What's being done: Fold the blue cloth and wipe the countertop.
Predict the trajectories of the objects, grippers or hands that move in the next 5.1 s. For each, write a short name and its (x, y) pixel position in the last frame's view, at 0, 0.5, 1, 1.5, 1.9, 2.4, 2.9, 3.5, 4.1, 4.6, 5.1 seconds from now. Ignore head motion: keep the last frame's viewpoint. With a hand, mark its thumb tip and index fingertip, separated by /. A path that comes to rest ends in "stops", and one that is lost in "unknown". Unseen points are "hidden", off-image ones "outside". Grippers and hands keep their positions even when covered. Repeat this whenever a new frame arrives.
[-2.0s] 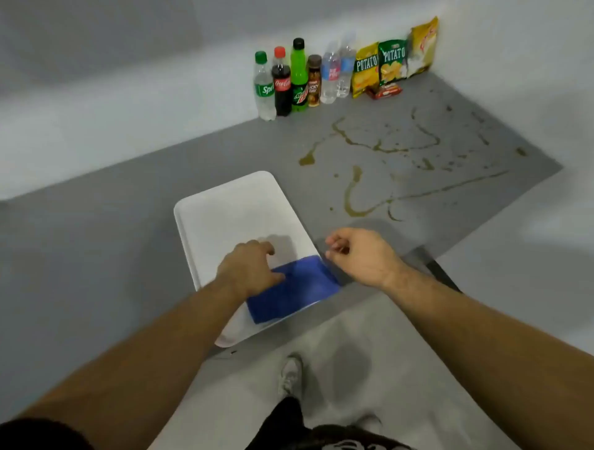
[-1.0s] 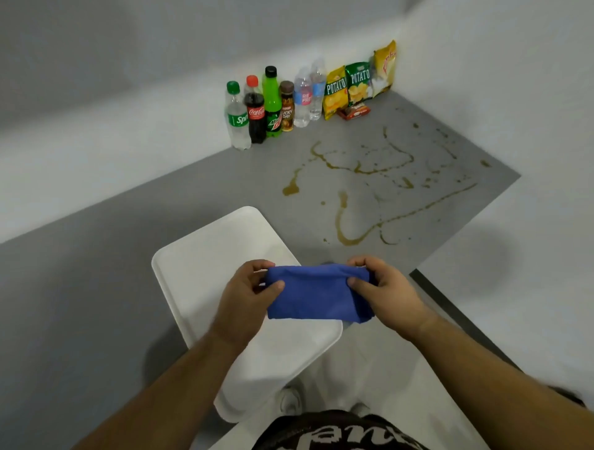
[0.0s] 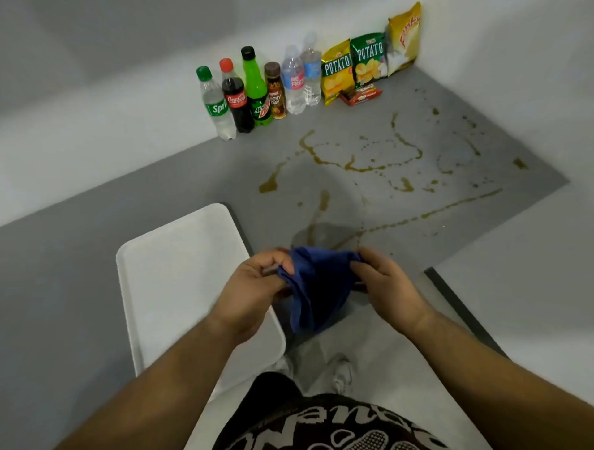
blue cloth: (320, 286) (326, 300) (323, 288) (310, 291) (301, 273) (318, 265) (317, 270) (312, 249) (312, 236) (301, 228) (300, 205)
left hand: (289, 283)/(295, 277) (281, 292)/(288, 283) (255, 270)/(253, 262) (241, 268)/(233, 248) (241, 269)/(232, 249) (247, 243)/(237, 224) (249, 238)/(242, 221) (249, 242)/(242, 221) (249, 241)/(242, 221) (252, 240)/(244, 220) (230, 196)/(221, 186)
right hand: (354, 266)/(342, 271) (346, 271)/(340, 256) (301, 305)/(294, 283) (280, 303)/(282, 268) (273, 274)/(280, 245) (286, 268)/(301, 233) (288, 275)/(299, 241) (287, 253)/(297, 224) (290, 237)/(297, 212) (279, 233)/(283, 209) (278, 203)/(287, 184)

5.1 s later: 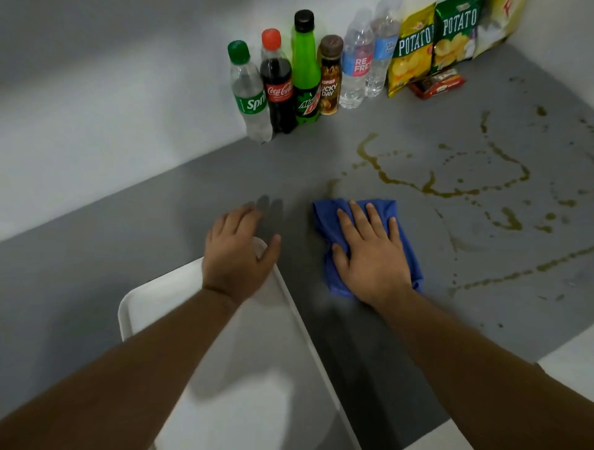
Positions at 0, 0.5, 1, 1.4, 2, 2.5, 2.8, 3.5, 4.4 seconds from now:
blue cloth: (367, 246) (330, 255) (326, 253) (323, 229) (332, 208) (339, 198) (376, 189) (393, 180) (384, 172)
left hand: (274, 235)/(258, 216) (260, 203)/(252, 181) (260, 203)/(252, 180) (254, 202)/(251, 179) (254, 202)/(250, 180) (256, 201)/(251, 179) (257, 199)/(253, 178) (319, 177)/(314, 158) (320, 178)/(313, 160)
right hand: (337, 242)/(344, 211) (301, 259)/(298, 227) (294, 255)/(292, 223) (295, 230)/(292, 201) (307, 208)/(306, 182) (310, 193)/(314, 168) (349, 180)/(357, 155) (367, 169)/(372, 147) (358, 172)/(359, 146)

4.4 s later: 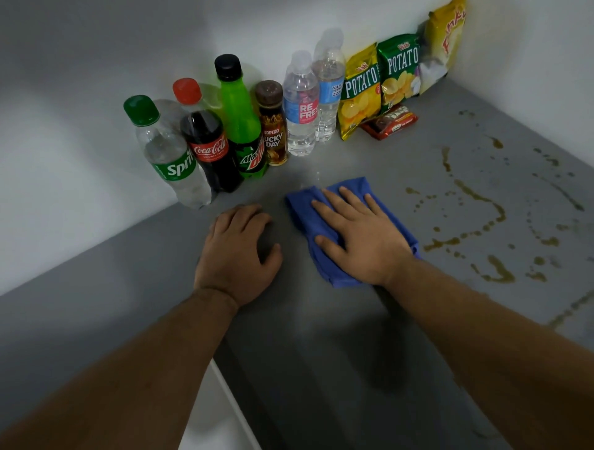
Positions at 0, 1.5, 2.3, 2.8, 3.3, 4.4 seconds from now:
blue cloth: (351, 230) (440, 311) (505, 426) (513, 439) (534, 411) (586, 371)
left hand: (276, 246)/(266, 221) (379, 356)/(370, 324) (378, 362)/(369, 335) (378, 363)/(368, 336) (400, 368)/(383, 336) (491, 356)/(470, 324)
right hand: (321, 233)/(318, 200) (409, 309)/(404, 268) (470, 437)/(444, 379) (482, 444)/(462, 380) (509, 420)/(485, 361) (577, 391)/(538, 338)

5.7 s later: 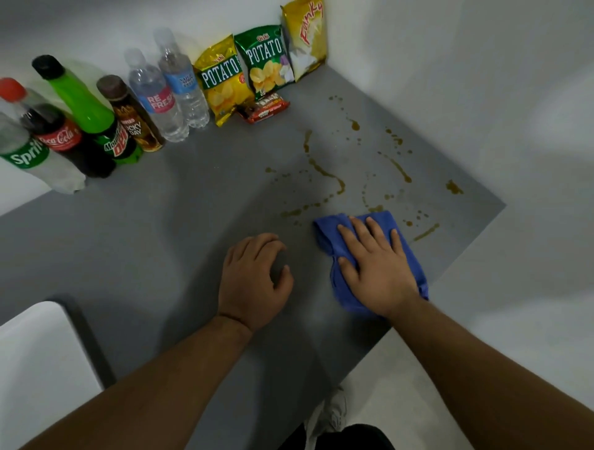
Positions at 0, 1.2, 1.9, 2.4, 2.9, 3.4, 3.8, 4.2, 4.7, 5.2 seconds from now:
blue cloth: (369, 262) (326, 217) (318, 217) (301, 202) (298, 188) (298, 176) (300, 175) (298, 183) (300, 190) (313, 246)
left hand: (283, 269)/(278, 251) (262, 231)/(253, 208) (261, 228)/(253, 206) (234, 195)/(232, 179) (234, 194)/(230, 180) (233, 193)/(231, 180) (233, 191)/(230, 179) (232, 191)/(229, 177) (234, 194)/(230, 178) (234, 197)/(231, 181)
right hand: (342, 255)/(345, 225) (298, 214)/(302, 187) (293, 227)/(286, 198) (273, 206)/(271, 180) (265, 185)/(273, 159) (266, 168)/(273, 147) (274, 170)/(275, 148) (276, 187)/(269, 165) (278, 193)/(271, 171) (287, 251)/(281, 222)

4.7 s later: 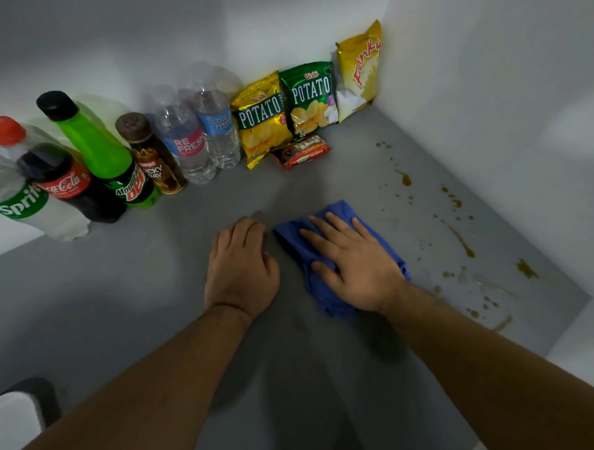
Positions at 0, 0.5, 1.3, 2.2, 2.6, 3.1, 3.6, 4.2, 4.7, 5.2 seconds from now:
blue cloth: (342, 257) (353, 333) (419, 367) (448, 382) (463, 385) (476, 376) (480, 365) (498, 346) (504, 337) (511, 327)
left hand: (262, 255)/(258, 233) (261, 259)/(259, 238) (317, 363)/(322, 338) (323, 362)/(319, 337) (414, 344)/(401, 317) (409, 343)/(398, 315) (406, 343)/(397, 317) (405, 344)/(397, 317) (407, 343)/(399, 316) (411, 291)/(396, 259)
right hand: (315, 260)/(307, 229) (324, 340)/(316, 297) (390, 366)/(386, 320) (438, 390)/(426, 342) (459, 401)/(442, 352) (479, 391)/(464, 344) (477, 378)/(467, 329) (490, 348)/(489, 303) (499, 339)/(490, 296) (498, 331)/(501, 285)

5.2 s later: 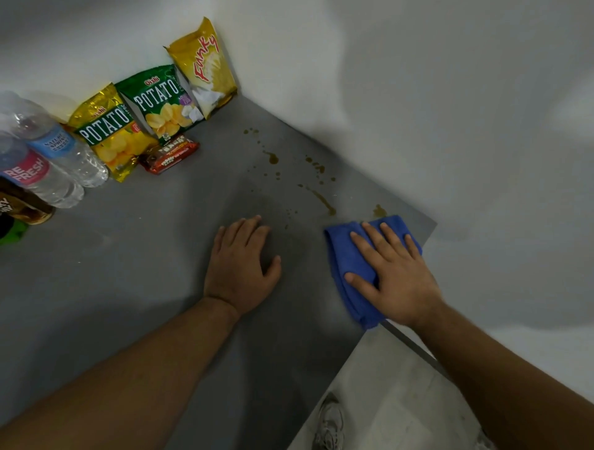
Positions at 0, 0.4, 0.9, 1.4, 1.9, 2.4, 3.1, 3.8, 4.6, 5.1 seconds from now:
blue cloth: (372, 266) (366, 256) (353, 246) (304, 289) (303, 291) (300, 286) (271, 250) (244, 238) (233, 189) (237, 185)
left hand: (276, 258)/(264, 232) (276, 258)/(263, 233) (274, 255)/(264, 233) (253, 245)/(253, 233) (264, 253)/(256, 244) (349, 299)/(325, 267) (317, 274)/(306, 230) (277, 244)/(266, 204) (268, 192)/(254, 161) (272, 188)/(259, 156)
right hand: (351, 272)/(356, 233) (343, 258)/(345, 222) (319, 238)/(330, 207) (267, 282)/(273, 247) (364, 208)/(358, 199) (361, 207)/(368, 188) (347, 192)/(358, 178) stops

